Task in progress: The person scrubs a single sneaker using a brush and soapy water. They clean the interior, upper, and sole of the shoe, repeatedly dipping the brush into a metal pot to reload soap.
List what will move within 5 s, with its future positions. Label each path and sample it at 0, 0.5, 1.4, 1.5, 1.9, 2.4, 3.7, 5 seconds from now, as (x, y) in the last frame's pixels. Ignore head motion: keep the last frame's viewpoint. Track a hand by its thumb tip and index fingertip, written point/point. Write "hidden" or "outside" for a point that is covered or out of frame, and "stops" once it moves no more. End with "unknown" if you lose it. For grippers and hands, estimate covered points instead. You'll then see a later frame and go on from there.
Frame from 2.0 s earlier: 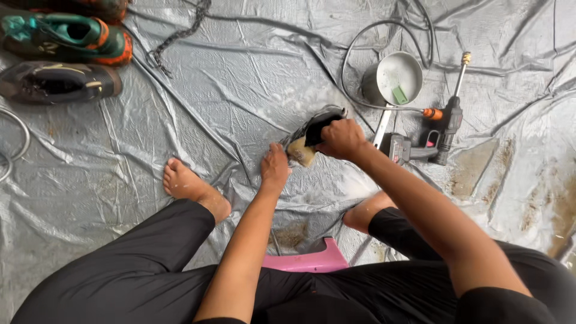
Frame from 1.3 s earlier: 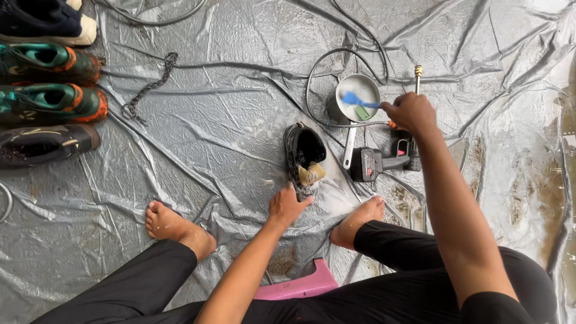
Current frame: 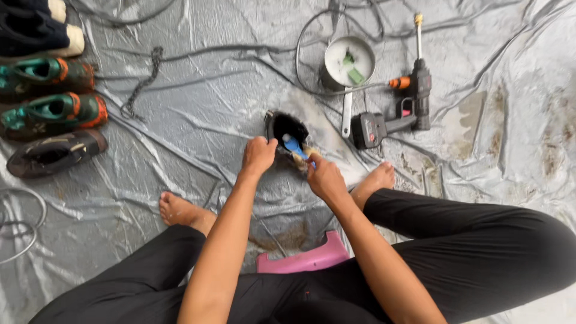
long-handled blue brush: (300, 151) (290, 143) (297, 151) (298, 149) (296, 146) (295, 141) (296, 149) (300, 142)
left hand: (278, 145)/(273, 156) (279, 154)/(274, 127) (276, 149)/(271, 126) (279, 150)/(275, 127) stops
right hand: (311, 170)/(308, 169) (292, 152)/(291, 152) (304, 163)/(307, 163) (308, 164)/(308, 163) (303, 154)/(307, 157) (303, 148)/(300, 141) (306, 161)/(305, 159) (309, 156)/(307, 154)

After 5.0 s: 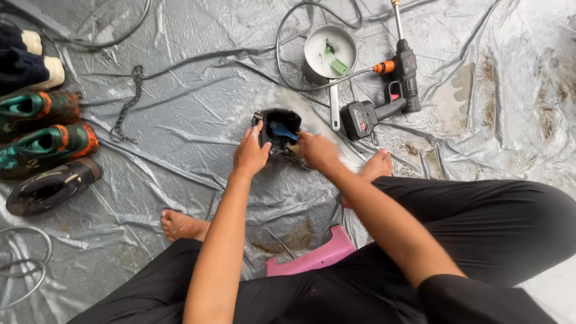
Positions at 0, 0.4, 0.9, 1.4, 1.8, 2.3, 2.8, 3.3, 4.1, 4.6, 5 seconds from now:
long-handled blue brush: (290, 134) (284, 132) (287, 140) (284, 133) (285, 132) (290, 146) (289, 139) (278, 133) (276, 134) (287, 134) (289, 138)
right hand: (300, 147)/(298, 146) (291, 144)/(290, 142) (296, 154)/(294, 151) (291, 142)/(290, 142) (292, 144)/(293, 144) (302, 161)/(304, 161) (300, 146)/(301, 147) (282, 140)/(284, 134) (284, 139)/(285, 139) (301, 141)/(298, 142) (297, 143)/(296, 144)

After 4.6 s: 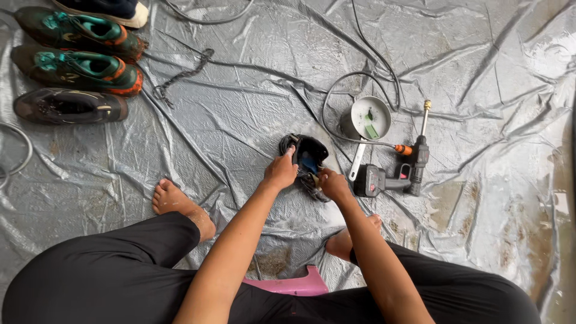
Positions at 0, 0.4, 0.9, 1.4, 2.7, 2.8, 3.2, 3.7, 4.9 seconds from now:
right hand: (321, 177)/(317, 177) (317, 177)/(314, 177) (309, 170)/(307, 170) (312, 177)/(307, 178) (313, 181)/(316, 190) (311, 172)/(308, 167) (310, 175)/(310, 167) (311, 177)/(313, 180) (313, 181)/(319, 183)

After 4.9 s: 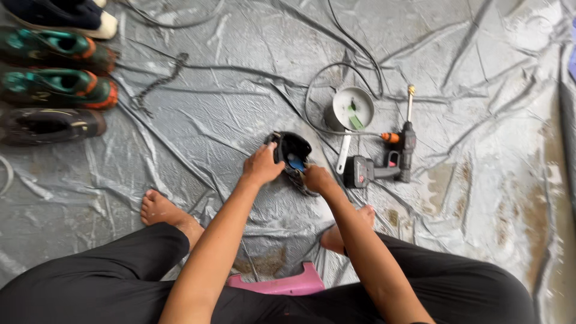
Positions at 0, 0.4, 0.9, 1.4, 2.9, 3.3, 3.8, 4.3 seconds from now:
soapy dark sneaker with tan tongue: (294, 160) (300, 162) (296, 168) (289, 180) (296, 190) (296, 184) (297, 186) (282, 169)
long-handled blue brush: (299, 166) (300, 164) (283, 168) (298, 181) (308, 197) (306, 197) (300, 208) (336, 164)
left hand: (285, 167)/(277, 148) (287, 179)/(296, 136) (274, 178)/(279, 148) (273, 210)/(268, 173) (280, 220)/(285, 187) (283, 211)/(274, 188) (284, 218)/(277, 185) (275, 185)/(262, 177)
right hand: (301, 177)/(307, 179) (302, 177)/(305, 177) (284, 178)/(287, 179) (304, 172)/(306, 175) (312, 207)/(312, 203) (314, 207)/(313, 205) (306, 217)/(307, 215) (343, 177)/(340, 173)

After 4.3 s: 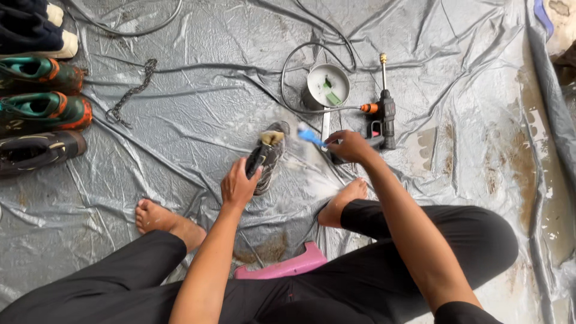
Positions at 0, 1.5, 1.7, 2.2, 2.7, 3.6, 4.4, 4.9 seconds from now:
long-handled blue brush: (318, 141) (293, 100) stops
green scrub brush: (333, 99) (280, 146) (272, 163) (274, 154) (266, 164) (260, 167) (262, 168) (287, 163)
left hand: (262, 173)/(250, 168) (243, 161)/(263, 172) (238, 164)/(253, 175) (262, 178)/(239, 149) (267, 186)/(238, 166) (271, 193)/(247, 165) (276, 186)/(246, 168) (254, 177)/(266, 189)
right hand: (327, 153)/(324, 151) (298, 162)/(294, 160) (279, 174)/(282, 185) (274, 168)/(282, 168) (268, 177)/(264, 165) (261, 184)/(256, 173) (261, 182)/(263, 173) (273, 169)/(289, 165)

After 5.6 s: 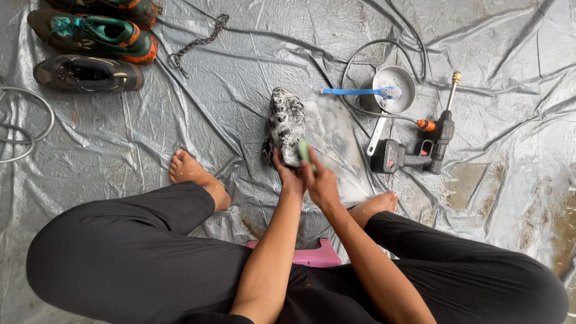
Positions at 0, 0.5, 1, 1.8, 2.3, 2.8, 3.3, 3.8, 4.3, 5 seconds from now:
soapy dark sneaker with tan tongue: (286, 129) (290, 139) (291, 130) (303, 130) (299, 133) (302, 129) (308, 139) (303, 140) (304, 140) (310, 136)
green scrub brush: (305, 154) (316, 156) (310, 150) (304, 156) (396, 104) (404, 97) (293, 148) (300, 134) (307, 129) (305, 128)
left hand: (274, 149)/(292, 148) (279, 153)/(296, 151) (284, 158)/(305, 156) (286, 142)/(303, 145) (269, 140)/(277, 163) (299, 166)/(271, 141) (303, 173)/(292, 138) (307, 169)/(294, 137) (306, 167)/(295, 136) (309, 165)/(295, 135)
right hand: (301, 168)/(305, 152) (312, 161)/(317, 148) (310, 159)/(316, 145) (302, 172)/(304, 152) (384, 110)/(397, 109) (399, 102)/(407, 104) (296, 159)/(294, 148) (296, 145)/(300, 136) (304, 140)/(308, 131) (304, 138)/(308, 130)

